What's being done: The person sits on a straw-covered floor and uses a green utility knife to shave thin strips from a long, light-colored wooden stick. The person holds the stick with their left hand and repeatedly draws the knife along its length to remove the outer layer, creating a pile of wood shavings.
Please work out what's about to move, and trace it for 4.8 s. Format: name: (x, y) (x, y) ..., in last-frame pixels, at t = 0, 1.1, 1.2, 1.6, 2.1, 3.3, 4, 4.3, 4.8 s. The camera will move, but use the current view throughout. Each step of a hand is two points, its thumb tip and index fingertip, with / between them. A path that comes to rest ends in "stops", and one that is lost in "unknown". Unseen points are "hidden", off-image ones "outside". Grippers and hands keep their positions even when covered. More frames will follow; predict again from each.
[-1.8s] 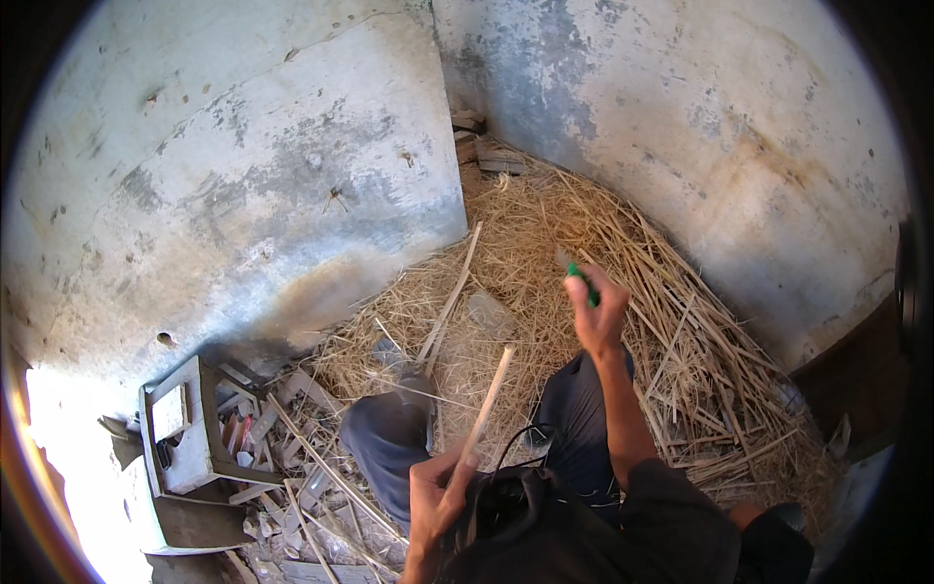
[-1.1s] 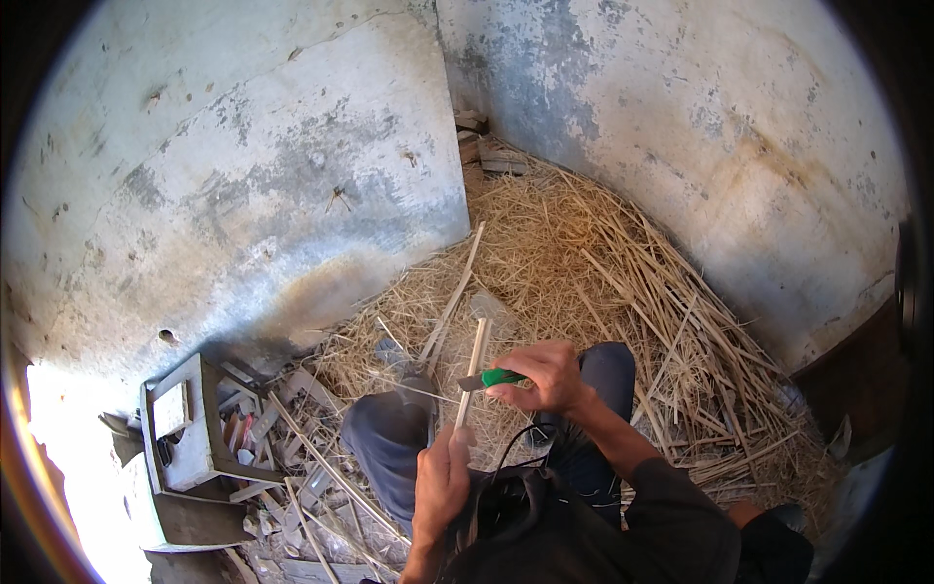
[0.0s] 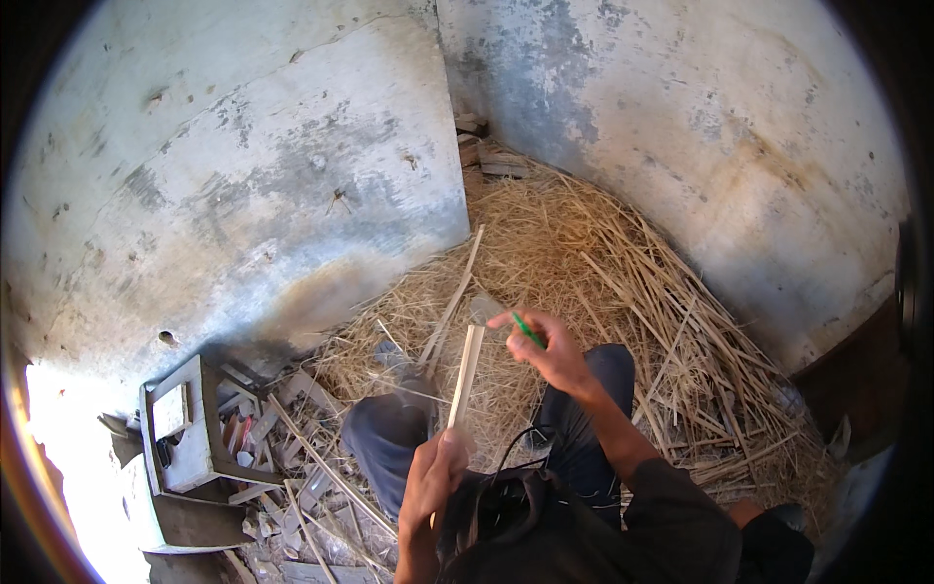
long pale split bamboo stick: (461, 394) (490, 365) (494, 351) (487, 334) (511, 352) (492, 338) (478, 364) (475, 342) (488, 341)
green utility knife: (525, 328) (520, 350) (508, 375) (500, 391) (560, 321) (508, 382) (571, 299) (503, 379) (507, 379)
left hand: (446, 430)/(471, 451) (461, 446)/(467, 463) (462, 443)/(468, 459) (459, 436)/(467, 457) (466, 453)/(470, 478) (459, 448)/(466, 475) (451, 459)/(455, 490) (449, 442)/(453, 471) (456, 450)/(461, 480)
right hand: (511, 331)/(501, 329) (509, 363)/(515, 346) (498, 389)/(511, 366) (494, 403)/(501, 379) (548, 333)/(550, 317) (497, 393)/(513, 366) (559, 304)/(562, 297) (493, 387)/(503, 365) (494, 391)/(508, 365)

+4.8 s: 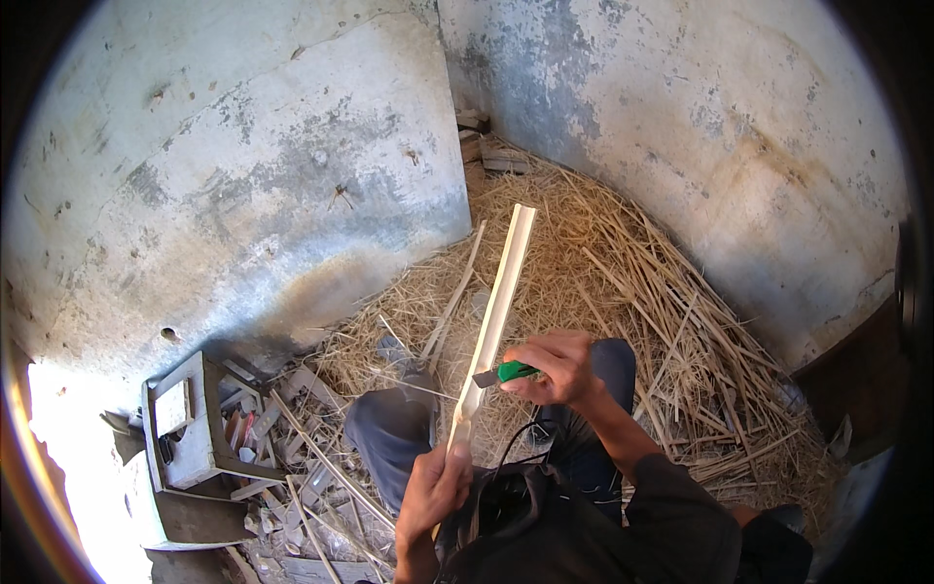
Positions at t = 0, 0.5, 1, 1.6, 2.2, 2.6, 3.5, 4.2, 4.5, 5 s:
long pale split bamboo stick: (490, 334) (486, 341) (466, 349) (480, 335) (477, 341) (491, 320) (475, 356) (485, 326) (530, 372) (490, 328)
green utility knife: (509, 372) (509, 366) (518, 362) (499, 380) (525, 360) (497, 399) (571, 298) (493, 395) (593, 261) (499, 394)
left hand: (458, 444)/(462, 474) (454, 452)/(459, 484) (442, 444)/(453, 478) (448, 436)/(462, 471) (444, 443)/(459, 477) (451, 433)/(466, 466) (443, 452)/(454, 486) (447, 438)/(459, 472) (461, 465)/(467, 499) (448, 437)/(457, 473)
right hand: (497, 384)/(511, 358) (509, 363)/(520, 341) (509, 370)/(516, 352) (489, 394)/(501, 367) (517, 374)/(525, 350) (491, 416)/(502, 387) (556, 307)/(558, 296) (486, 410)/(500, 380) (567, 277)/(571, 274) (492, 408)/(502, 385)

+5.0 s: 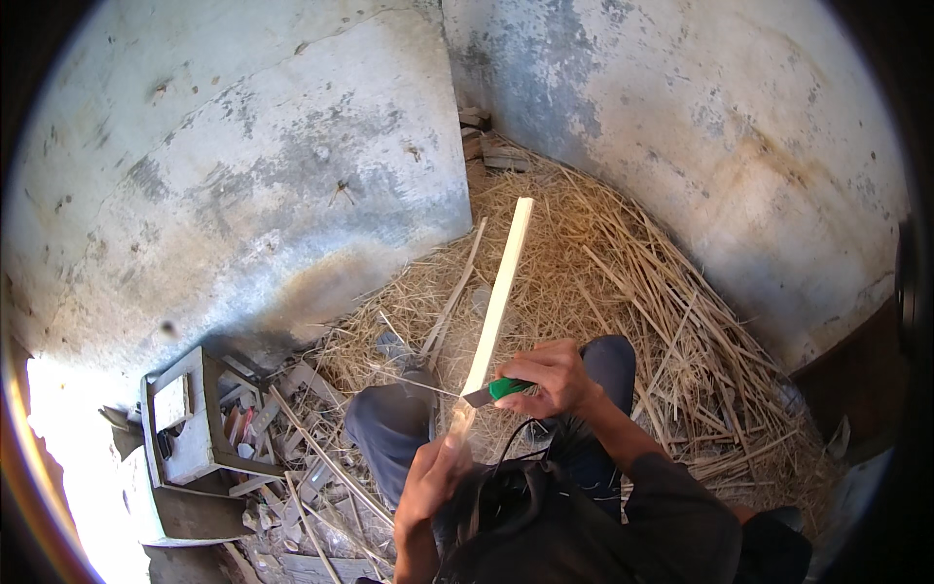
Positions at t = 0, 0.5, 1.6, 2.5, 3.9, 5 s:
long pale split bamboo stick: (492, 323) (492, 323) (498, 321) (468, 325) (481, 315) (500, 321)
green utility knife: (501, 388) (499, 387) (504, 386) (493, 387) (485, 405) (540, 318)
right hand: (494, 403)/(504, 379) (493, 403)/(507, 371) (496, 402)/(513, 370) (489, 403)/(500, 376) (482, 423)/(491, 390) (538, 335)/(546, 322)

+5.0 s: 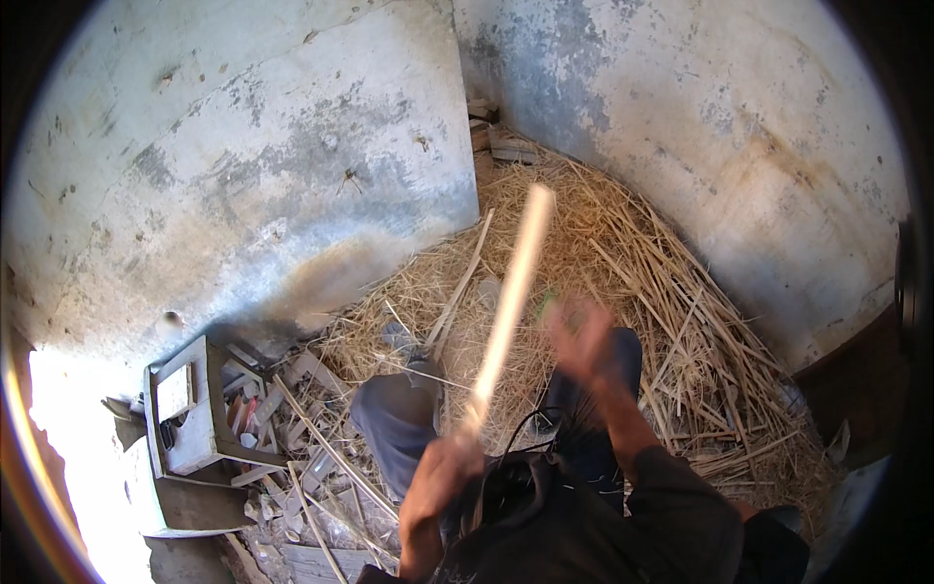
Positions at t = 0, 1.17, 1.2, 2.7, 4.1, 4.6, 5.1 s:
long pale split bamboo stick: (509, 311) (500, 295) (520, 309) (541, 337) (492, 330) (492, 320) (495, 310)
green utility knife: (550, 308) (523, 336) (562, 281) (600, 260) (542, 312) (504, 375) (503, 379)
left hand: (463, 434)/(477, 463) (463, 420)/(479, 429) (473, 435)/(489, 445) (485, 452)/(487, 479) (470, 417)/(483, 437) (466, 404)/(476, 431) (467, 406)/(477, 429)
right hand: (548, 325)/(556, 312) (515, 352)/(532, 331) (552, 309)/(559, 300) (591, 267)/(585, 263) (539, 323)/(529, 317) (498, 390)/(502, 367) (497, 397)/(503, 369)

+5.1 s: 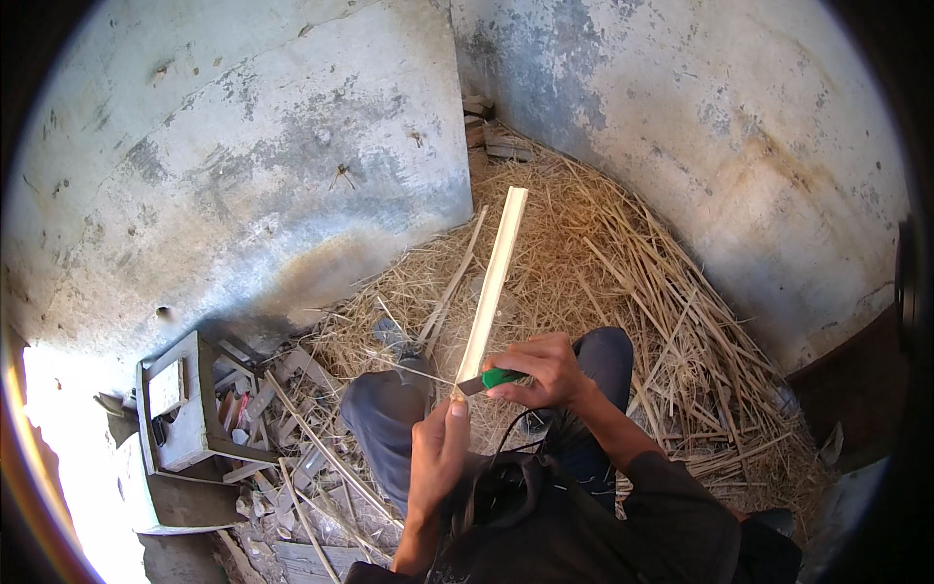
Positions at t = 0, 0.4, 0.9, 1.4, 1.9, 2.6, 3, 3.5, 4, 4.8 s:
long pale split bamboo stick: (486, 308) (487, 302) (484, 300) (486, 312) (491, 302) (458, 302) (434, 355) stops
green utility knife: (493, 378) (494, 380) (497, 373) (516, 353) (499, 369) (484, 348) (531, 235) (472, 332) stops
left hand: (456, 404)/(466, 428) (459, 405)/(467, 419) (458, 407)/(467, 419) (459, 416)/(466, 433) (460, 413)/(466, 426) (435, 411)/(448, 446) (429, 403)/(444, 421) (440, 359)/(456, 364) (438, 363)/(451, 375) (434, 366)/(448, 378)
right hand: (487, 396)/(493, 368) (488, 396)/(495, 370) (493, 379)/(504, 352) (510, 364)/(515, 340) (493, 385)/(503, 355) (490, 331)/(501, 306) (524, 245)/(519, 237) (470, 346)/(478, 330) (463, 345)/(473, 330) (461, 342)/(477, 326)

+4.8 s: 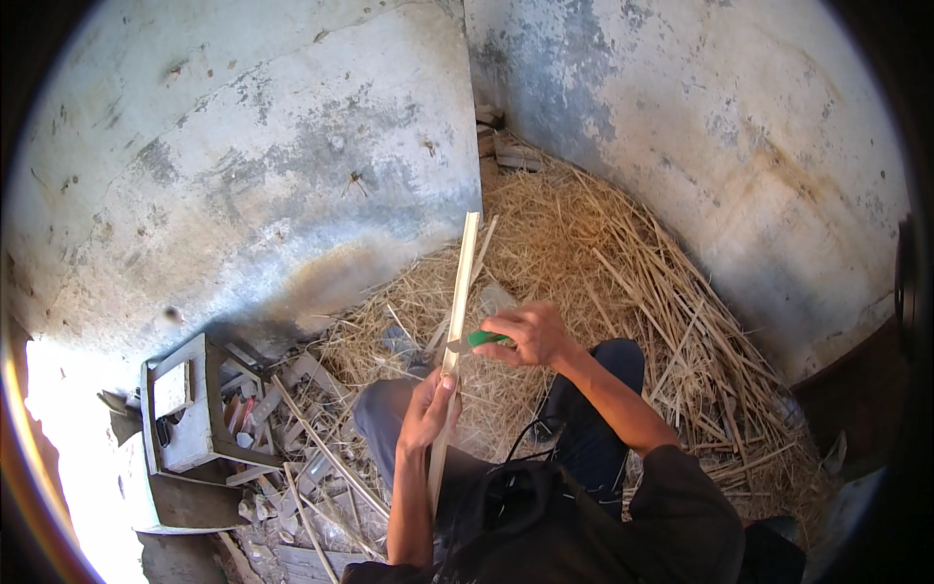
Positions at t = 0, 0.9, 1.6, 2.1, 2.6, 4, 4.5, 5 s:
long pale split bamboo stick: (450, 362) (448, 367) (448, 367) (451, 364) (456, 360) (440, 367) (472, 323) (472, 306)
green utility knife: (480, 339) (476, 354) (478, 346) (503, 294) (502, 309) (522, 278) (488, 345) (486, 353)
left hand: (448, 375)/(461, 386) (450, 385)/(458, 395) (442, 390)/(458, 404) (443, 398)/(455, 412) (446, 400)/(457, 417) (434, 418)/(433, 428) (462, 390)/(452, 401) (467, 380)/(456, 391)
right hand: (475, 351)/(491, 335) (476, 368)/(480, 348) (477, 358)/(488, 341) (497, 306)/(506, 293) (493, 318)/(498, 308) (516, 286)/(517, 279) (485, 360)/(490, 341) (481, 369)/(486, 349)

